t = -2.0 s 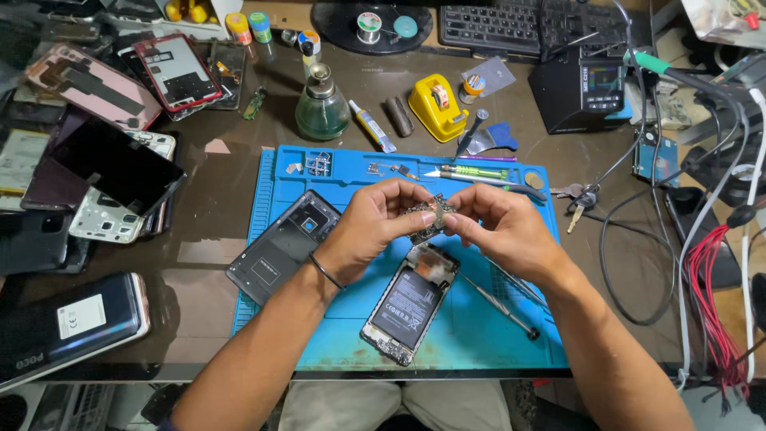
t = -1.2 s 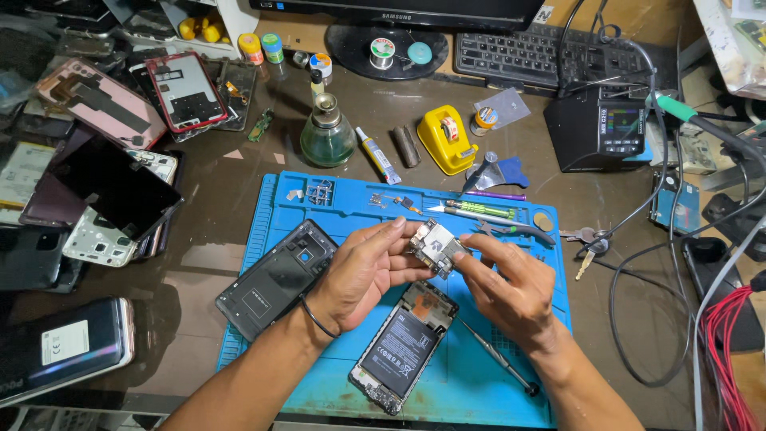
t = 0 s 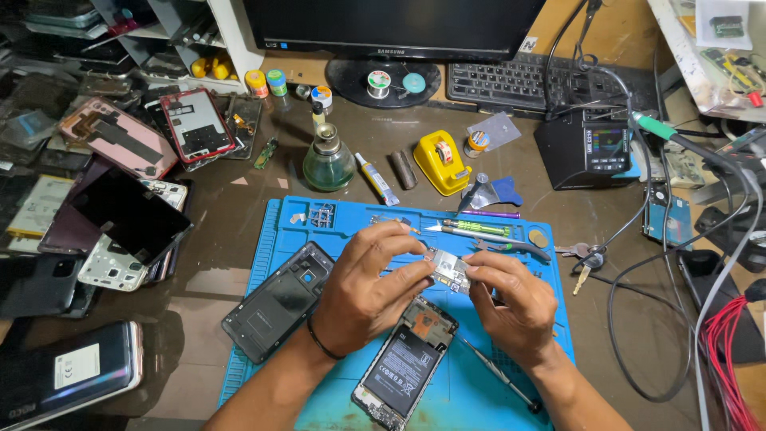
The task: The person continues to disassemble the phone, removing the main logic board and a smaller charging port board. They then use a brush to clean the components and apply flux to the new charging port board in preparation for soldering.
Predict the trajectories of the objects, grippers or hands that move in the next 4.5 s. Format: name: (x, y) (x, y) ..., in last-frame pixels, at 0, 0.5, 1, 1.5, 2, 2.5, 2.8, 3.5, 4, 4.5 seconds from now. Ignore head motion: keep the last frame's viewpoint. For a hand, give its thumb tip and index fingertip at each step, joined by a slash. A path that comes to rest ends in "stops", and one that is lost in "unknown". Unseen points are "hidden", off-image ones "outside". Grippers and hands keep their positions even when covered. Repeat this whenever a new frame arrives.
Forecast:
phone main logic board: (446, 269) (445, 272) (447, 275) (446, 277) (443, 281) (438, 268) (436, 265) (424, 278) (428, 285) (427, 288)
left hand: (432, 276)/(432, 262) (424, 271)/(425, 264) (428, 278)/(429, 270) (430, 278)/(428, 273) (426, 280)/(424, 273) (439, 285)/(432, 229) (439, 289)/(435, 240) (433, 285)/(438, 262) (436, 295)/(445, 267) (433, 296)/(450, 266)
right hand: (469, 278)/(472, 271) (466, 280)/(468, 276) (468, 282)/(468, 277) (466, 285)/(466, 280) (466, 289)/(464, 283) (457, 288)/(461, 263) (458, 282)/(463, 263) (448, 282)/(451, 273) (450, 272)/(451, 277) (452, 275)/(452, 279)

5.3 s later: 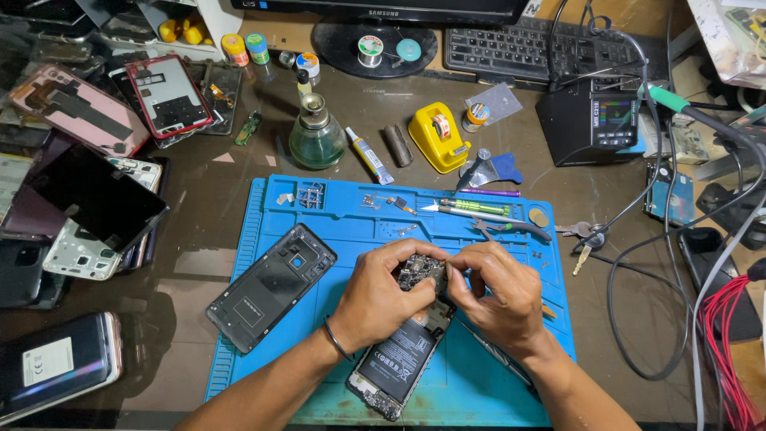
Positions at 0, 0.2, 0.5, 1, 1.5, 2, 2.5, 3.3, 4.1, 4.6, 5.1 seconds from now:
phone main logic board: (423, 274) (423, 274) (411, 258) (434, 255) (440, 263) (439, 258) (437, 263) (426, 301) (423, 323) (423, 337) (423, 337)
tiny square phone module: hidden hidden hidden hidden hidden hidden hidden hidden (475, 291) (460, 293) (451, 288)
left hand: (434, 287)/(450, 259) (435, 288)/(451, 260) (420, 260)/(431, 246) (445, 283)/(439, 280) (449, 298)/(435, 300) (453, 294)/(449, 287) (443, 292)/(433, 293) (429, 279)/(429, 292) (446, 315)/(447, 307) (452, 294)/(465, 292) (443, 284)/(450, 289)
right hand: (452, 260)/(451, 265) (452, 260)/(451, 267) (469, 265)/(469, 256) (456, 269)/(453, 263) (451, 276)/(452, 268) (448, 272)/(442, 268) (452, 275)/(443, 272) (442, 302)/(445, 293) (468, 306)/(472, 285) (460, 304)/(451, 290) (465, 299)/(449, 286)

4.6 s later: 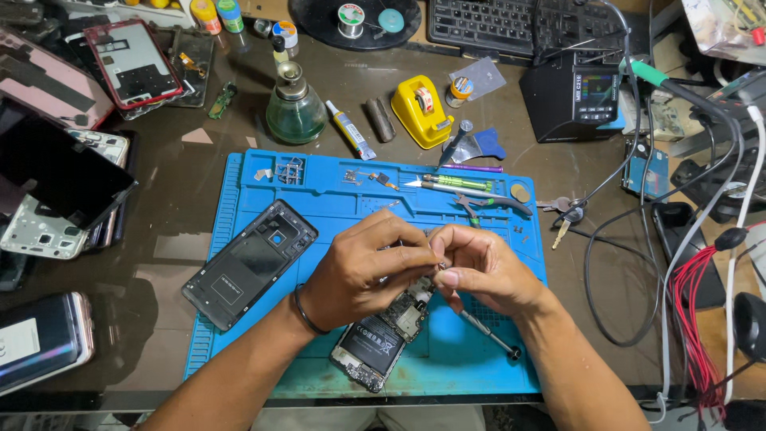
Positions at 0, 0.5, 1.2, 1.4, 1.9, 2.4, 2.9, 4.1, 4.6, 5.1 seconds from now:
tiny square phone module: (442, 265) (433, 259) (431, 236) (429, 236) (431, 237) (433, 244) (432, 249) (412, 229) stops
cutting pliers with green and black handles: (479, 210) (479, 210) (479, 210) (479, 210) (479, 210) (479, 210) (479, 210) (481, 228) (447, 237) (446, 240)
left hand: (434, 265)/(446, 262) (425, 255)/(432, 259) (420, 238)/(425, 235) (420, 239)/(421, 233) (427, 248)/(435, 226) (428, 246)/(429, 225) (427, 243)/(423, 228) (405, 218)/(402, 212) (403, 222)/(403, 216) (410, 226)/(406, 221)
right hand: (442, 276)/(434, 263) (447, 271)/(431, 259) (437, 250)/(442, 239) (430, 249)/(432, 241) (438, 242)/(436, 242) (433, 249)/(434, 249) (436, 251)/(436, 251) (487, 242)/(447, 218) (439, 247)/(443, 213) (434, 248)/(440, 220)

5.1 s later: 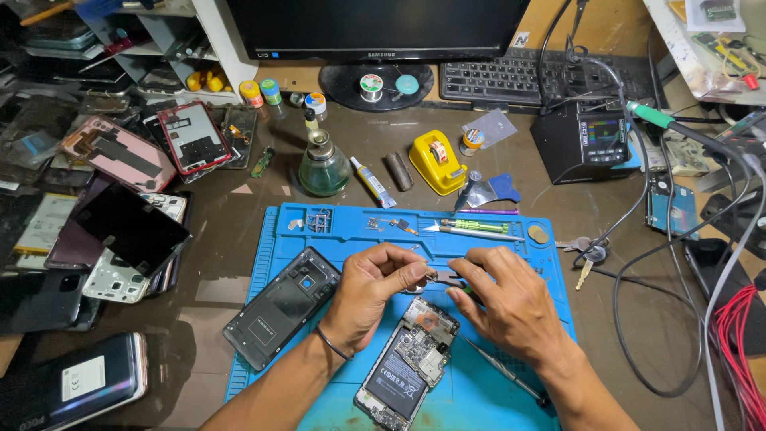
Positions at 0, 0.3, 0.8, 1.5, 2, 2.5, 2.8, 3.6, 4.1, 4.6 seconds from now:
tiny square phone module: (431, 274) (432, 276) (437, 281) (436, 280) (406, 252) (411, 255) (414, 256) (420, 261) (412, 257) (379, 231)
cutting pliers with green and black handles: (461, 281) (461, 283) (461, 287) (460, 287) (510, 246) (507, 244) (506, 256) (492, 252) (496, 252) (512, 259)
left hand: (425, 269)/(422, 265) (426, 270)/(423, 266) (432, 276)/(429, 272) (428, 273)/(425, 267) (403, 244)/(400, 235) (404, 247)/(400, 238) (407, 248)/(403, 239) (416, 254)/(412, 244) (405, 248)/(404, 240) (370, 231)/(367, 221)
right hand: (449, 290)/(454, 262) (449, 292)/(460, 268) (450, 297)/(468, 278) (447, 294)/(471, 287) (498, 256)/(511, 244) (505, 251)/(505, 235) (500, 265)/(499, 245) (487, 246)/(488, 247) (496, 247)/(495, 246) (566, 245)/(566, 255)

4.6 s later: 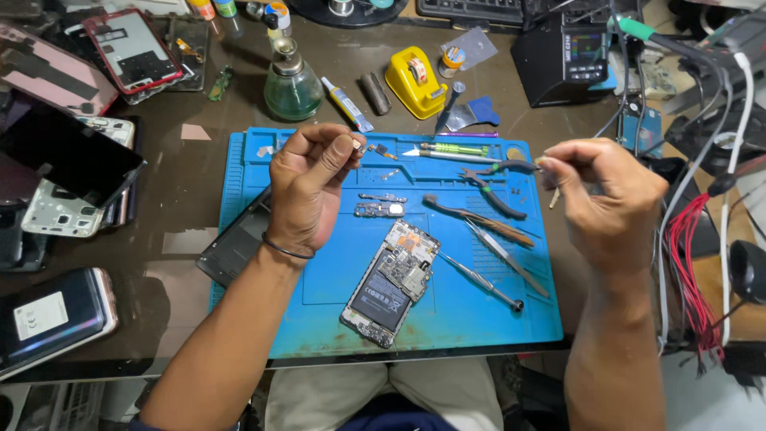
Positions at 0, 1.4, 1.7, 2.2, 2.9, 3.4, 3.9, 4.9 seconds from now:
phone main logic board: (405, 272) (405, 272) (405, 272) (405, 272) (405, 272) (405, 272) (405, 272) (382, 252)
tiny square phone module: (358, 145) (401, 252) (396, 273) (397, 279) hidden hidden hidden (416, 198)
left hand: (348, 144)/(344, 134) (415, 265)/(403, 250) (407, 277)/(396, 265) (409, 285)/(401, 274) (402, 322)/(365, 277) (398, 331)/(359, 286) (425, 309)/(383, 254) (392, 275)/(358, 226)
right hand: (550, 152)/(550, 161) (456, 302)/(450, 290) (426, 290)/(421, 286) (444, 302)/(439, 289) (453, 288)/(454, 280) (440, 285)/(442, 278) (438, 289)/(441, 280) (430, 185)/(432, 182)

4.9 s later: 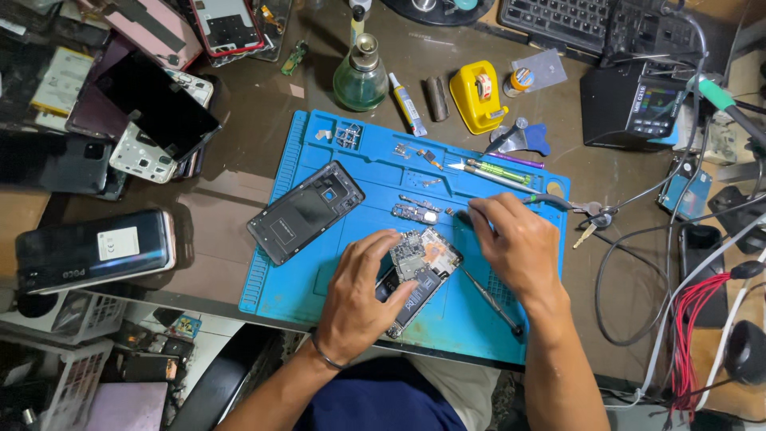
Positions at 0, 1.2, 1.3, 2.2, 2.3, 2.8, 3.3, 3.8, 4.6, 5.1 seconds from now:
phone main logic board: (409, 256) (396, 263) (381, 251) (406, 229) (410, 233) (406, 249) (404, 247) (405, 250) (427, 247) (426, 249)
brown-handled cleaning toothbrush: (470, 221) (470, 221) (500, 247) (471, 250) (453, 260) (446, 270) (446, 259) (458, 255) (459, 250) (453, 253)
left hand: (416, 283)/(397, 237) (404, 262)/(401, 245) (397, 253)/(391, 234) (401, 233)/(407, 200) (419, 255)/(409, 195) (425, 270)/(415, 219) (421, 263)/(414, 210) (423, 267)/(414, 210) (430, 260)/(429, 205) (428, 265)/(429, 203)
right hand: (469, 210)/(472, 208) (499, 251)/(495, 241) (529, 251)/(527, 251) (485, 241)/(475, 233) (466, 248)/(458, 245) (451, 255)/(440, 252) (453, 251)/(447, 244) (465, 251)/(461, 240) (464, 242)/(464, 242) (464, 241)/(457, 246)

